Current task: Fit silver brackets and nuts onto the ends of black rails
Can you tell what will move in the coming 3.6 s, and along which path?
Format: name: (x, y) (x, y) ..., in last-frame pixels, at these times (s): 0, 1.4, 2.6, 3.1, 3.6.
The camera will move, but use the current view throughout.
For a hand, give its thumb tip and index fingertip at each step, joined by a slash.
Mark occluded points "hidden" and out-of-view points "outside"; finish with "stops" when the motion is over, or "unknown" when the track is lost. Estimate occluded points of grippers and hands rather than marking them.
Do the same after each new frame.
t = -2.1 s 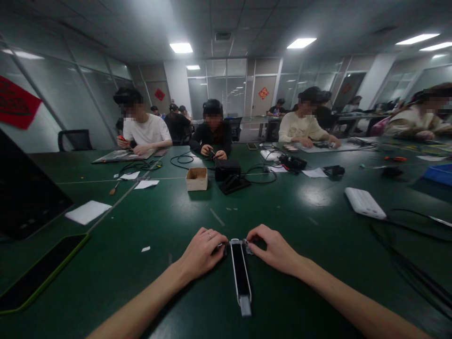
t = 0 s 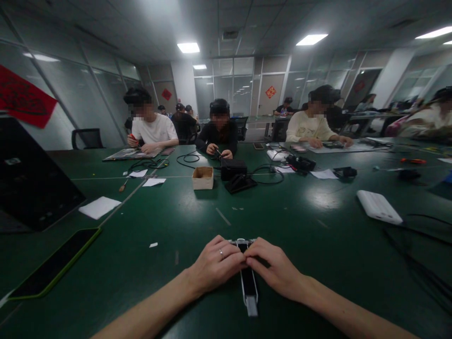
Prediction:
left hand: (244, 264)/(245, 263) (232, 247)/(230, 245) (231, 243)/(231, 240) (224, 243)/(229, 234) (225, 239)/(228, 235)
right hand: (247, 260)/(244, 265) (257, 243)/(253, 244) (256, 243)/(253, 245) (256, 243)/(253, 245) (257, 243)/(251, 238)

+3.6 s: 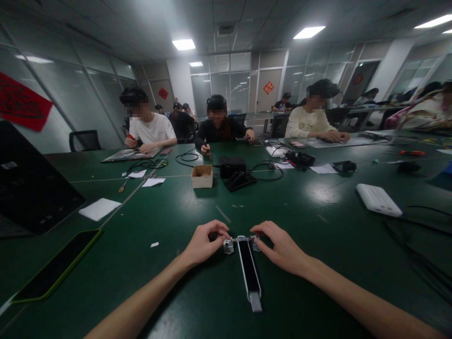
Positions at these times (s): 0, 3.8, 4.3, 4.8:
black rail with silver frame: (249, 269) (340, 209) stops
silver bracket plate: (256, 245) (315, 198) stops
right hand: (257, 240)/(251, 235) (322, 193)/(331, 188) (323, 194)/(332, 193) unknown

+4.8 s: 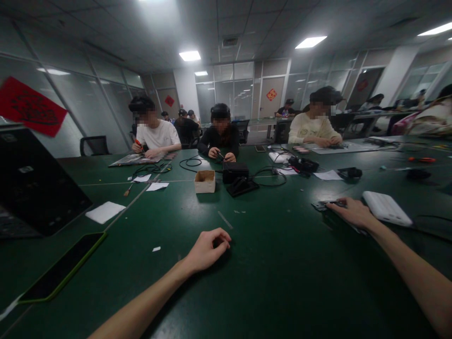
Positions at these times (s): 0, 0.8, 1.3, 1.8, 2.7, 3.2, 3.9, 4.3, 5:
black rail with silver frame: (344, 215) (342, 214) (342, 214) (350, 210) (298, 230) (251, 285) (248, 285) (247, 283) (243, 276)
silver bracket plate: hidden hidden (330, 199) (327, 204) (341, 206) stops
left hand: (227, 243)/(231, 242) (228, 244)/(231, 243) (228, 243)/(231, 243) (228, 244)/(231, 244) (228, 244)/(231, 243) (236, 255)/(236, 253) (233, 253)/(234, 253) (233, 253)/(235, 252) (230, 247)/(232, 247)

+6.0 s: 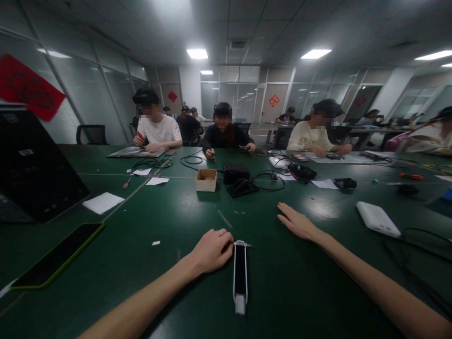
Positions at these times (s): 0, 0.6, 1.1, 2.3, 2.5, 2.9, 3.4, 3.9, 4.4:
silver bracket plate: hidden (282, 248) (282, 248) (286, 231) (301, 232) (293, 232) (294, 228) (281, 241) (291, 217)
right hand: (278, 216)/(277, 206) (302, 198)/(307, 197) (282, 219)/(277, 209) (290, 231)/(289, 232) (303, 231)/(305, 233) (296, 228)/(290, 228) (297, 226)/(292, 226) (287, 241)/(287, 241) (297, 217)/(292, 216)

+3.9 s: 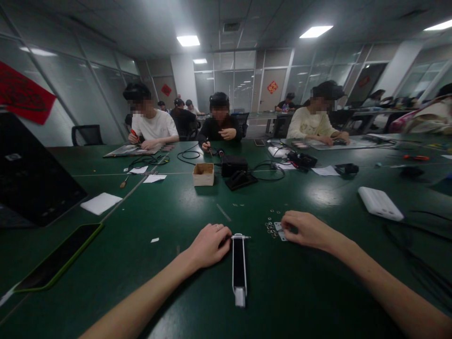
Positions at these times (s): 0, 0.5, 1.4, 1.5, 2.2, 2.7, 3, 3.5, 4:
silver bracket plate: (280, 232) (291, 207) (270, 213) (270, 213) (274, 206) (274, 212) (281, 207) (290, 212) hidden
silver bracket plate: hidden hidden (282, 212) (286, 210) (291, 211) (296, 211) stops
right hand: (287, 231)/(287, 231) (297, 207)/(292, 206) (283, 209)/(279, 210) (286, 207)/(282, 208) (282, 210)/(278, 210) (277, 215)/(279, 219) (285, 211)/(287, 214) (297, 209)/(302, 214) (278, 215)/(276, 216)

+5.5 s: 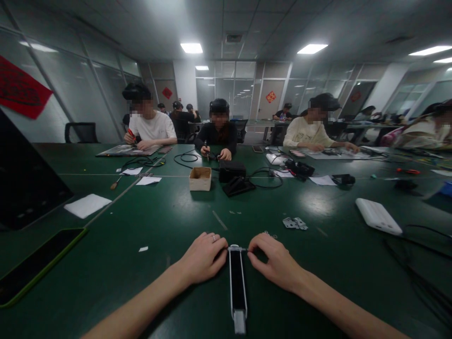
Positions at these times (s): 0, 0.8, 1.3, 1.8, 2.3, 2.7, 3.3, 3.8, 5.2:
black rail with silver frame: (237, 284) (237, 284) (238, 284) (237, 284) (237, 285) (237, 285) (238, 284) (230, 288) (239, 304)
small silver nut: (247, 250) (246, 250) (246, 250) (245, 249) (245, 249) (245, 249) (243, 248) (244, 253) (249, 268)
left hand: (226, 252)/(226, 255) (225, 252)/(226, 255) (225, 253)/(226, 255) (225, 252)/(226, 255) (225, 253)/(226, 255) (225, 253)/(226, 255) (225, 252)/(226, 255) (230, 248)/(234, 253) (241, 270)/(244, 273)
right hand: (252, 254)/(250, 255) (251, 254)/(245, 251) (251, 254)/(244, 251) (250, 253)/(244, 250) (252, 254)/(245, 250) (250, 254)/(245, 252) (251, 251)/(243, 251) (248, 252)/(245, 253) (252, 268)/(249, 268)

